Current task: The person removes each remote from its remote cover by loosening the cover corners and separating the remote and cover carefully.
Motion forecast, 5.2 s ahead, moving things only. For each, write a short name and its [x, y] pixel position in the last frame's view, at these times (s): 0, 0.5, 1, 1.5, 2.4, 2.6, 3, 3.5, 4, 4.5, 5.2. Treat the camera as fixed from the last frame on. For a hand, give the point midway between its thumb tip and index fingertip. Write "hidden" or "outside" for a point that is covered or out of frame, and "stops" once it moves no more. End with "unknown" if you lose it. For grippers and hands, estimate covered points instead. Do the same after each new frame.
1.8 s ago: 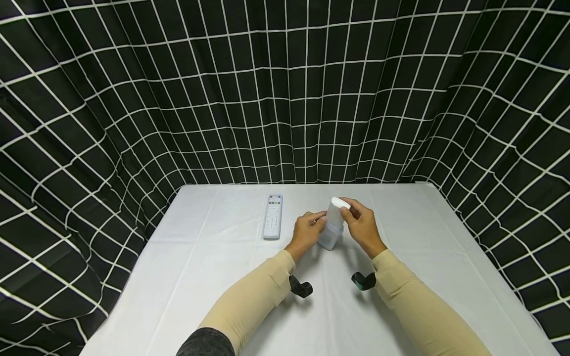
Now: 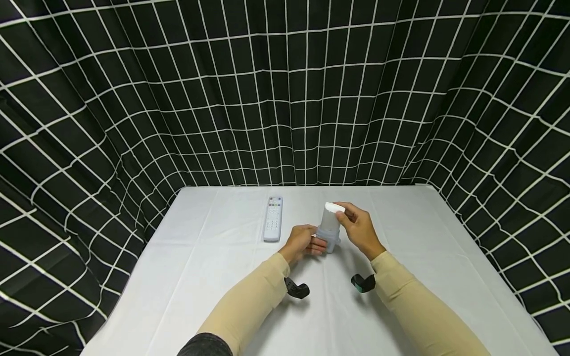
translucent silicone remote cover: [327, 239] [328, 235] [323, 213] [325, 207] [328, 203] [327, 202] [326, 202] [323, 203] [320, 205] [321, 202] [319, 207]
left hand: [326, 230] [328, 224] [325, 215] [327, 211] [330, 211] [330, 210] [320, 205] [318, 204] [313, 203] [317, 200] [311, 202]
right hand: [340, 208] [344, 208] [344, 213] [344, 222] [344, 216] [344, 216] [343, 216] [340, 219] [338, 223] stops

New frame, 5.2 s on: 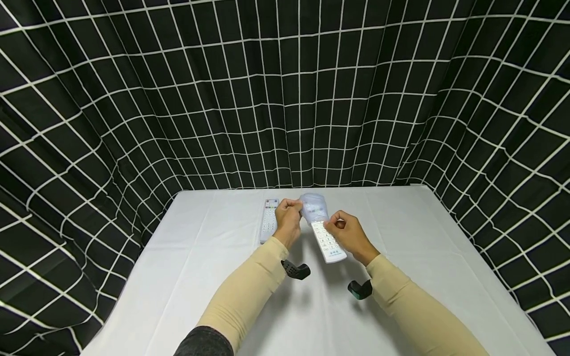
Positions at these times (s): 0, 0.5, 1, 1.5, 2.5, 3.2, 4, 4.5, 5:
white remote control: [324, 233] [325, 234] [324, 235] [327, 238] [326, 243] stops
left hand: [306, 203] [305, 202] [305, 203] [310, 202] [304, 205] [300, 200] [299, 197] stops
right hand: [333, 225] [333, 227] [334, 230] [335, 230] [334, 237] stops

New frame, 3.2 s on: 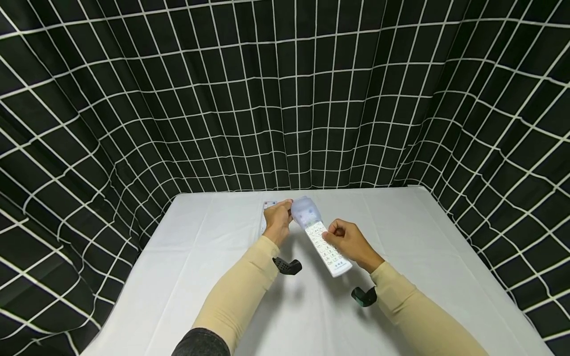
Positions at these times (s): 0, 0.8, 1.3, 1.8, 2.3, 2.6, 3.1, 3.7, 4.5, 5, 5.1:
white remote control: [324, 244] [325, 245] [325, 245] [326, 246] [327, 249] [329, 248] [331, 239] [340, 223] [347, 216] [352, 220] [353, 221]
translucent silicone remote cover: [305, 212] [304, 209] [304, 208] [302, 207] [299, 206] [292, 207] [295, 212] [300, 219] [303, 223] stops
left hand: [298, 201] [297, 198] [297, 197] [295, 196] [293, 195] [288, 194] [292, 197] [297, 203] [300, 207] stops
right hand: [331, 237] [333, 239] [333, 238] [334, 238] [334, 241] [337, 242] [340, 234] [350, 219] [358, 211] [361, 214] [362, 216]

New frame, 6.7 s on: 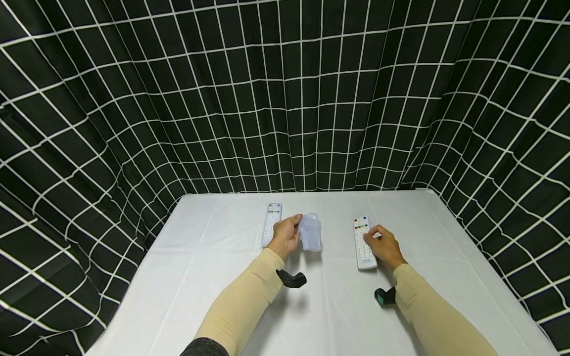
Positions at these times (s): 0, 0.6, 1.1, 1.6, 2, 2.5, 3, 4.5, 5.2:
translucent silicone remote cover: [310, 232] [311, 234] [311, 236] [314, 236] [316, 235] [318, 238] [319, 237] [306, 245] [306, 245]
left hand: [307, 215] [309, 217] [311, 218] [314, 218] [315, 218] [316, 225] [316, 227] [304, 218] [287, 210]
right hand: [372, 235] [375, 236] [377, 236] [377, 237] [378, 237] [378, 237] [380, 237] [371, 220] [359, 212]

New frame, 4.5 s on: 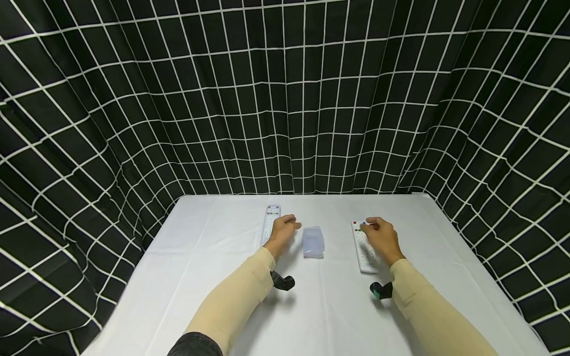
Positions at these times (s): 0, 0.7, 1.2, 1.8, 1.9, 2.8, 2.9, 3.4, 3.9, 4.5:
left hand: [303, 220] [287, 211] [280, 208] [270, 208] [268, 208] [260, 212] [260, 213] [261, 220] [262, 225] [264, 229]
right hand: [370, 222] [358, 214] [347, 210] [328, 207] [325, 207] [300, 210] [298, 211] [294, 217] [290, 224] [285, 233]

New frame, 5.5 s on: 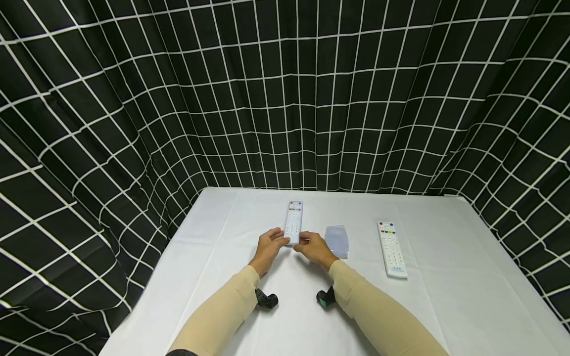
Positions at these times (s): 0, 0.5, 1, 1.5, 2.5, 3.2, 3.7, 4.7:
left hand: [290, 234] [290, 236] [290, 238] [291, 236] [293, 226] [290, 217] stops
right hand: [302, 241] [303, 242] [303, 239] [304, 234] [304, 224] [302, 218] stops

